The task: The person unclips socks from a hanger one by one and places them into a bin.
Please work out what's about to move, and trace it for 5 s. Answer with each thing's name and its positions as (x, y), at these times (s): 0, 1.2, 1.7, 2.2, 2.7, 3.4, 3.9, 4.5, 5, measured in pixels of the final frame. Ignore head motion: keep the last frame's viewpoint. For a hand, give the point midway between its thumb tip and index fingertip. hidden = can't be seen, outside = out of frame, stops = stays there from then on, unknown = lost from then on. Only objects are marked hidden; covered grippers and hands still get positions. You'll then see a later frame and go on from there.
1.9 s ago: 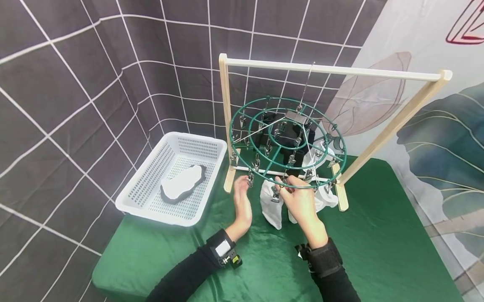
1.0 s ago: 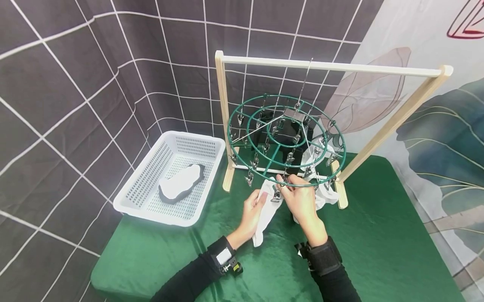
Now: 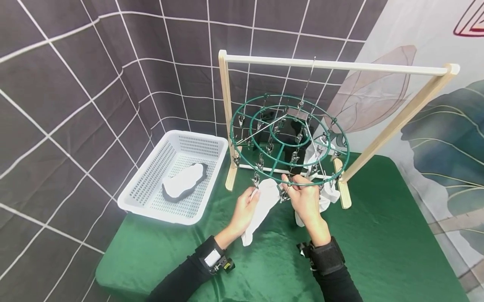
white sock: (261, 208) (195, 181) (192, 177) (195, 178) (195, 179) (183, 182) stops
left hand: (264, 195) (206, 160) (194, 163) (195, 167) (195, 171) (241, 151) (272, 168) (262, 164) (257, 162)
right hand: (294, 185) (297, 186) (296, 187) (295, 187) (294, 187) (293, 188) (285, 187) (313, 194) (304, 205)

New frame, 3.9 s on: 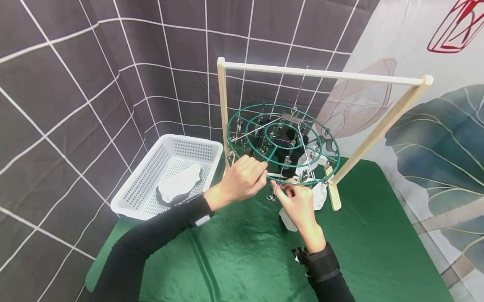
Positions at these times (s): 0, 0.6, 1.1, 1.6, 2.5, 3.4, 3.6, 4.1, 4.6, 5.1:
white sock: (288, 220) (288, 220) (288, 220) (288, 220) (272, 222) (267, 218) (259, 214) (214, 190) (192, 181) (194, 180)
left hand: (268, 169) (258, 165) (253, 163) (223, 166) (275, 211) (272, 212) (264, 208) (229, 177) (197, 164) (192, 167)
right hand: (280, 187) (306, 195) (298, 205) (297, 205) (292, 202) (299, 202) (301, 203) stops

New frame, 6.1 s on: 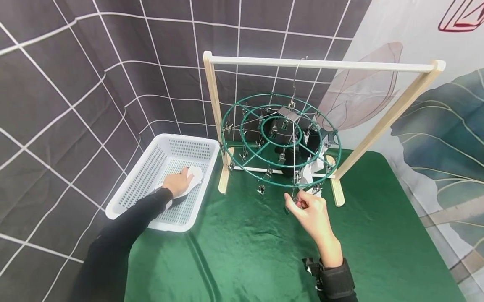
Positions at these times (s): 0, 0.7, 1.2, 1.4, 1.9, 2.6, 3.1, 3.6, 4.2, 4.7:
white sock: (191, 180) (174, 190) stops
white sock: hidden (306, 180) (306, 180) (306, 180) (306, 180) (306, 180) (306, 180) (306, 180) (306, 180) (254, 216)
left hand: (190, 171) (219, 146) (271, 182) (268, 181) (258, 177) (268, 173) (252, 163) (243, 157) (231, 178) (257, 195)
right hand: (298, 205) (298, 208) (293, 208) (290, 210) (313, 195) (294, 209) (289, 212) (280, 212) (276, 209) (277, 206)

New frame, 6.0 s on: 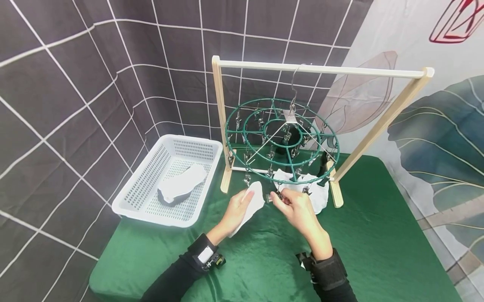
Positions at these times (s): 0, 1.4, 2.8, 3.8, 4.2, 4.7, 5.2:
white sock: (250, 206) (189, 181) (195, 179) (184, 181) stops
left hand: (257, 194) (197, 159) (196, 166) (240, 153) (249, 158) (240, 155) (241, 151)
right hand: (284, 202) (287, 203) (285, 201) (282, 205) (275, 210) (309, 186) (291, 185)

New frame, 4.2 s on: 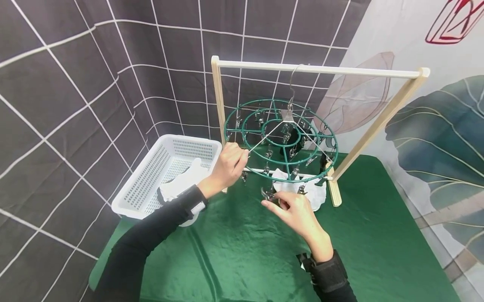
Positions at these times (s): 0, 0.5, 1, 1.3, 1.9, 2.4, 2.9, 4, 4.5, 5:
white sock: (284, 181) (284, 181) (284, 181) (284, 181) (284, 181) (284, 181) (284, 181) (257, 197) (257, 199) (236, 189)
left hand: (248, 157) (240, 154) (240, 150) (254, 154) (264, 172) (252, 166) (234, 182) (263, 193) (257, 192) (235, 184)
right hand: (274, 208) (307, 185) (290, 183) (289, 185) (284, 187) (281, 187) (282, 187) (285, 186) (289, 186) (293, 186)

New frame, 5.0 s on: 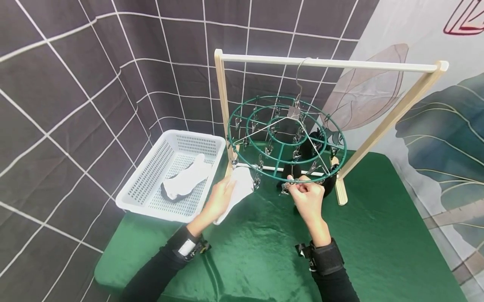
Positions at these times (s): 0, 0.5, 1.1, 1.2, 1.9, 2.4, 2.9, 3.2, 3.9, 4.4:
white sock: (237, 190) (201, 177) (195, 174) (197, 173) (198, 173) (190, 177) stops
left hand: (239, 181) (205, 161) (194, 160) (194, 162) (197, 163) (213, 138) (271, 171) (264, 170) (254, 162) (280, 177)
right hand: (297, 185) (299, 186) (298, 186) (298, 186) (297, 186) (295, 185) (293, 185) (293, 190) (305, 198) (299, 203)

